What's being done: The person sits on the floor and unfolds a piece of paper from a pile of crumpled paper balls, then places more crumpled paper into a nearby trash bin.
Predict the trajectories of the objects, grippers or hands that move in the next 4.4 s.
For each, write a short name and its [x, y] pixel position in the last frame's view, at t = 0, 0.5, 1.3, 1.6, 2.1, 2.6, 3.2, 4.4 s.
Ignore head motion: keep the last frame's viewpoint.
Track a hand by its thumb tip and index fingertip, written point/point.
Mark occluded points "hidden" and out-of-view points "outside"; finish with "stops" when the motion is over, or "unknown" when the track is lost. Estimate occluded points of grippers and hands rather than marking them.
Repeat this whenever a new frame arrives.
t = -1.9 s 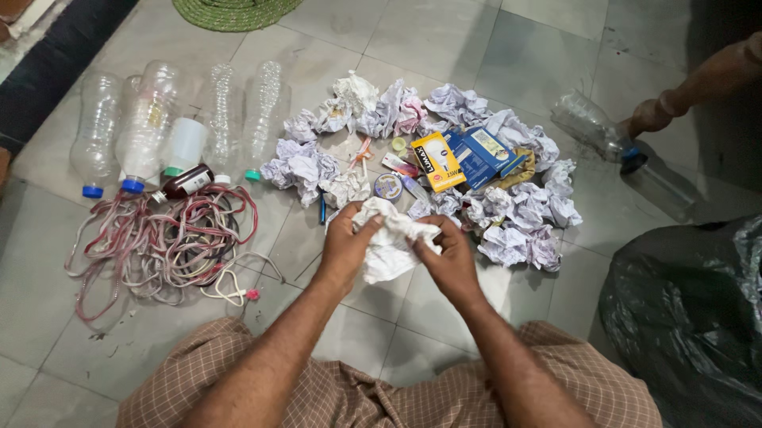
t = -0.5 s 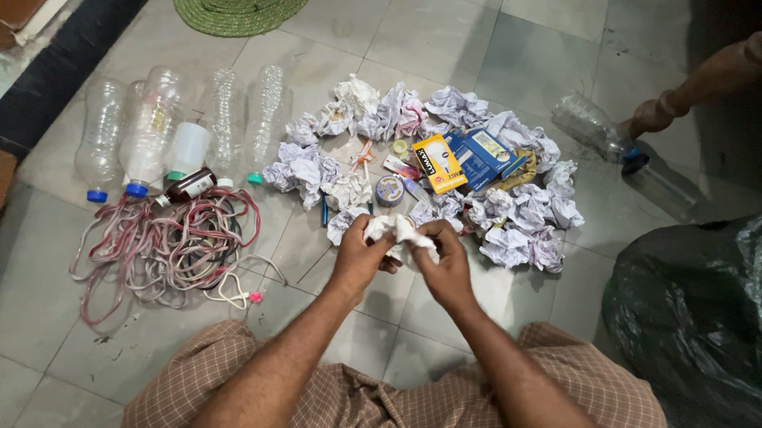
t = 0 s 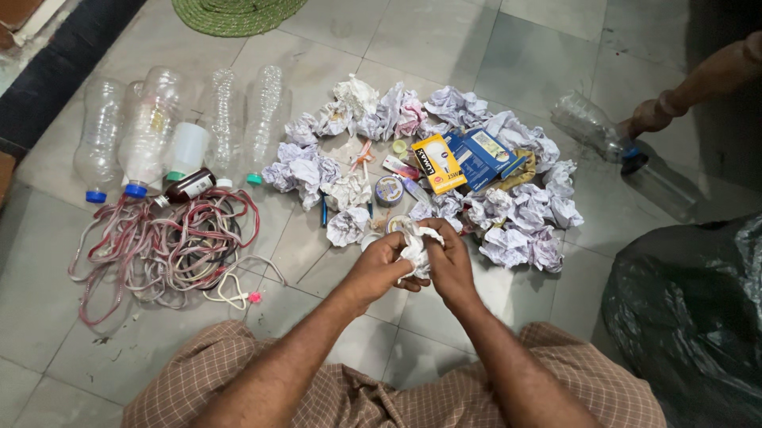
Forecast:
crumpled white paper: [414, 247] [407, 241] [395, 247] [411, 244] [399, 246] [445, 298] [755, 348] hidden
left hand: [414, 263]/[423, 249] [399, 239]/[415, 237] [383, 218]/[405, 231] [399, 231]/[418, 237] [394, 252]/[403, 233] [442, 313]/[454, 302] [642, 378]/[692, 306] outside
right hand: [426, 242]/[417, 229] [405, 251]/[405, 215] [388, 266]/[398, 226] [418, 251]/[409, 232] [416, 289]/[387, 240] [424, 317]/[432, 294] [708, 351]/[702, 323] outside

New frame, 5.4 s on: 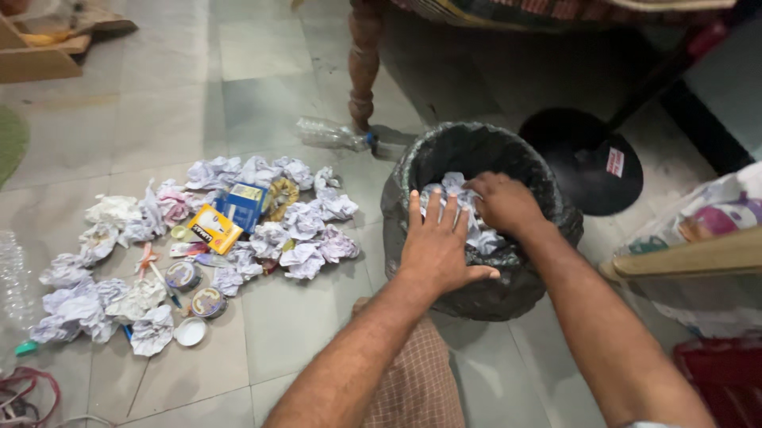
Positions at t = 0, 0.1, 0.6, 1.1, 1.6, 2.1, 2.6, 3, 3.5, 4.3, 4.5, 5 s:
crumpled white sheet with handwriting: [152, 332] [152, 332] [152, 332] [152, 332] [114, 343] [196, 293] [189, 294] [188, 292] [198, 288] [190, 284] [193, 281] [185, 283]
left hand: [497, 277]/[463, 203] [486, 282]/[460, 196] [322, 329]/[288, 261] [159, 369]/[137, 335] [151, 362]/[144, 326] [191, 327]/[143, 291] [181, 305]/[168, 280] [171, 309]/[144, 281] [180, 311]/[164, 281] [164, 319]/[146, 281] [167, 321]/[165, 284] [169, 318]/[161, 283]
right hand: [474, 203]/[466, 187] [466, 196]/[460, 170] [321, 283]/[298, 240] [172, 356]/[157, 333] [151, 334]/[153, 320] [215, 291]/[226, 284] [203, 288]/[199, 281] [219, 282]/[215, 274] [220, 283]/[217, 274] [217, 280]/[213, 274] [227, 263]/[218, 263] [222, 280]/[206, 273]

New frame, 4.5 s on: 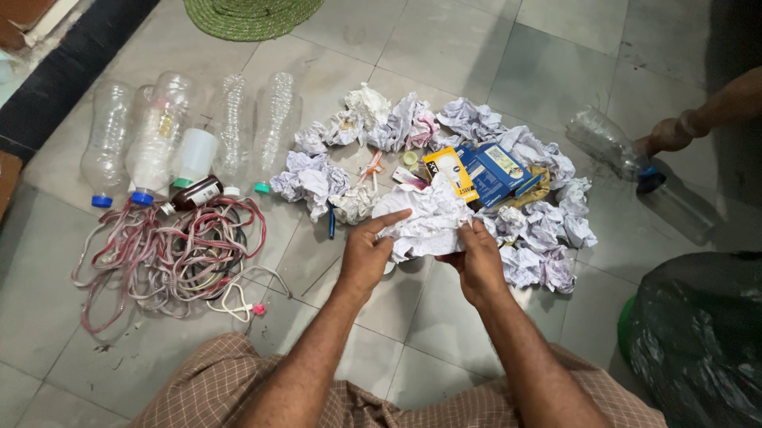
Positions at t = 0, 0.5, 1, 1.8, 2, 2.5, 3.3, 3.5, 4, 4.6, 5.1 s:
crumpled white sheet with handwriting: [423, 220] [416, 217] [401, 205] [404, 233] [417, 250] [418, 245] [422, 248] [421, 238] [420, 237] [439, 229] [422, 231]
left hand: [392, 246]/[410, 212] [395, 244]/[403, 207] [380, 226]/[358, 184] [376, 233]/[368, 183] [394, 241]/[398, 198] [397, 240]/[396, 192] [409, 245]/[403, 193] [419, 248]/[385, 183] [398, 227]/[394, 192] [412, 241]/[407, 206] [395, 221]/[396, 209]
right hand: [462, 223]/[449, 216] [448, 236]/[442, 222] [465, 228]/[461, 227] [436, 240]/[435, 225] [436, 235]/[432, 219] [448, 232]/[445, 204] [437, 239]/[443, 196] [431, 240]/[455, 188] [450, 225]/[448, 207] [480, 211]/[499, 180] [453, 220]/[451, 211]

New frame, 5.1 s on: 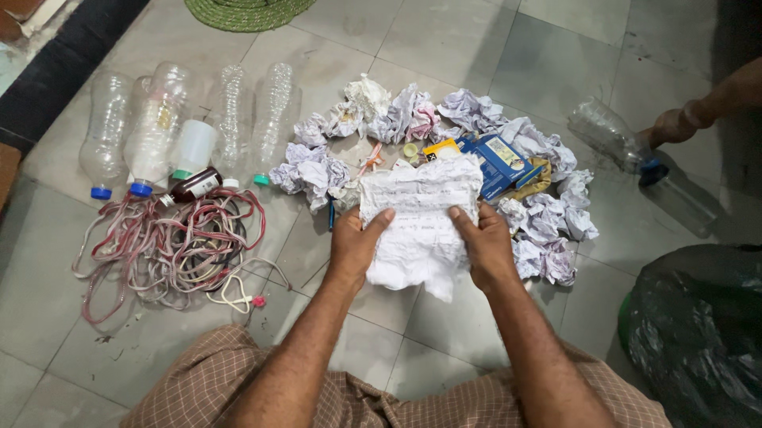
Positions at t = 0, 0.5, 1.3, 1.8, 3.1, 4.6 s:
crumpled white sheet with handwriting: [420, 224] [435, 222] [421, 219] [431, 210] [423, 238] [420, 230]
left hand: [392, 213]/[393, 201] [402, 228]/[401, 224] [396, 213]/[393, 203] [369, 211]/[386, 189] [397, 214]/[403, 210] [380, 197]/[386, 201]
right hand: [451, 212]/[448, 203] [476, 199]/[466, 195] [459, 206]/[452, 204] [483, 210]/[468, 187] [460, 211]/[453, 204] [459, 209]/[452, 207]

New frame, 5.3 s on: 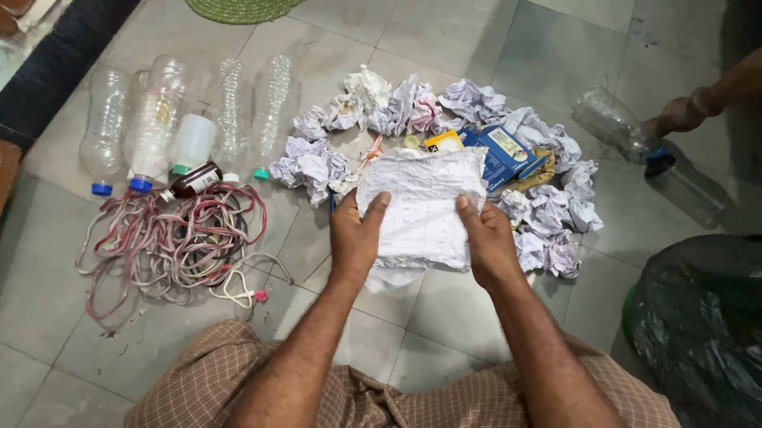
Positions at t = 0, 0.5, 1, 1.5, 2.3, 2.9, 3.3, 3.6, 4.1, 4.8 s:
crumpled white sheet with handwriting: [420, 213] [426, 222] [431, 232] [430, 216] [426, 212] [431, 210] [436, 219] [425, 230] [417, 220] [423, 206]
left hand: [387, 195]/[383, 183] [403, 213]/[403, 204] [402, 205]/[403, 201] [405, 213]/[407, 205] [404, 209]/[402, 198] [400, 209]/[404, 197] [416, 229]/[413, 205] [398, 206]/[399, 199] [386, 197]/[386, 187] [392, 201]/[393, 192]
right hand: [461, 201]/[447, 204] [485, 193]/[464, 190] [467, 198]/[461, 196] [468, 196]/[461, 190] [457, 200]/[452, 193] [470, 198]/[458, 197] [470, 199]/[465, 193] [462, 200]/[455, 198] [463, 207]/[450, 213] [467, 199]/[454, 216]

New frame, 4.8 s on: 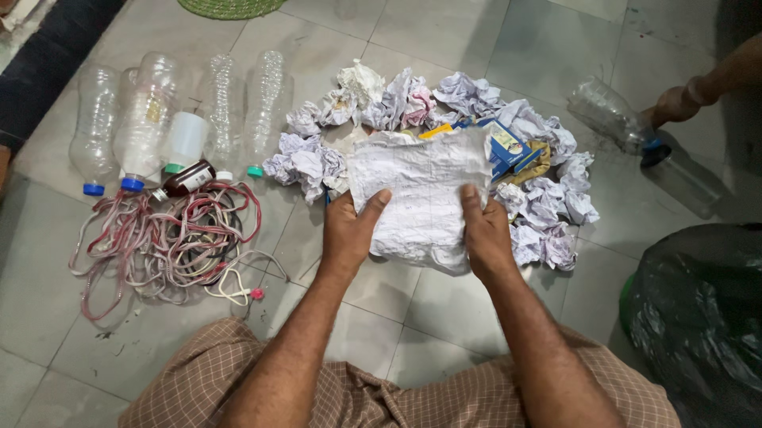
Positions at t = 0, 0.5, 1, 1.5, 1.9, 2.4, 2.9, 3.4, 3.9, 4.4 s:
crumpled white sheet with handwriting: [419, 199] [425, 214] [428, 217] [416, 231] [425, 234] [419, 227] [397, 227] [427, 228] [395, 217] [418, 234]
left hand: [387, 194]/[388, 185] [388, 201]/[392, 189] [395, 213]/[399, 193] [409, 207]/[407, 202] [401, 198]/[405, 203] [385, 193]/[386, 195] [373, 186]/[368, 174] [408, 214]/[398, 179] [368, 192]/[372, 199] [390, 199]/[400, 195]
right hand: [464, 191]/[452, 208] [459, 196]/[450, 187] [452, 203]/[447, 195] [429, 214]/[433, 209] [455, 198]/[462, 194] [482, 185]/[487, 166] [414, 243]/[413, 209] [445, 200]/[428, 202] [450, 219]/[427, 181] [463, 194]/[457, 178]

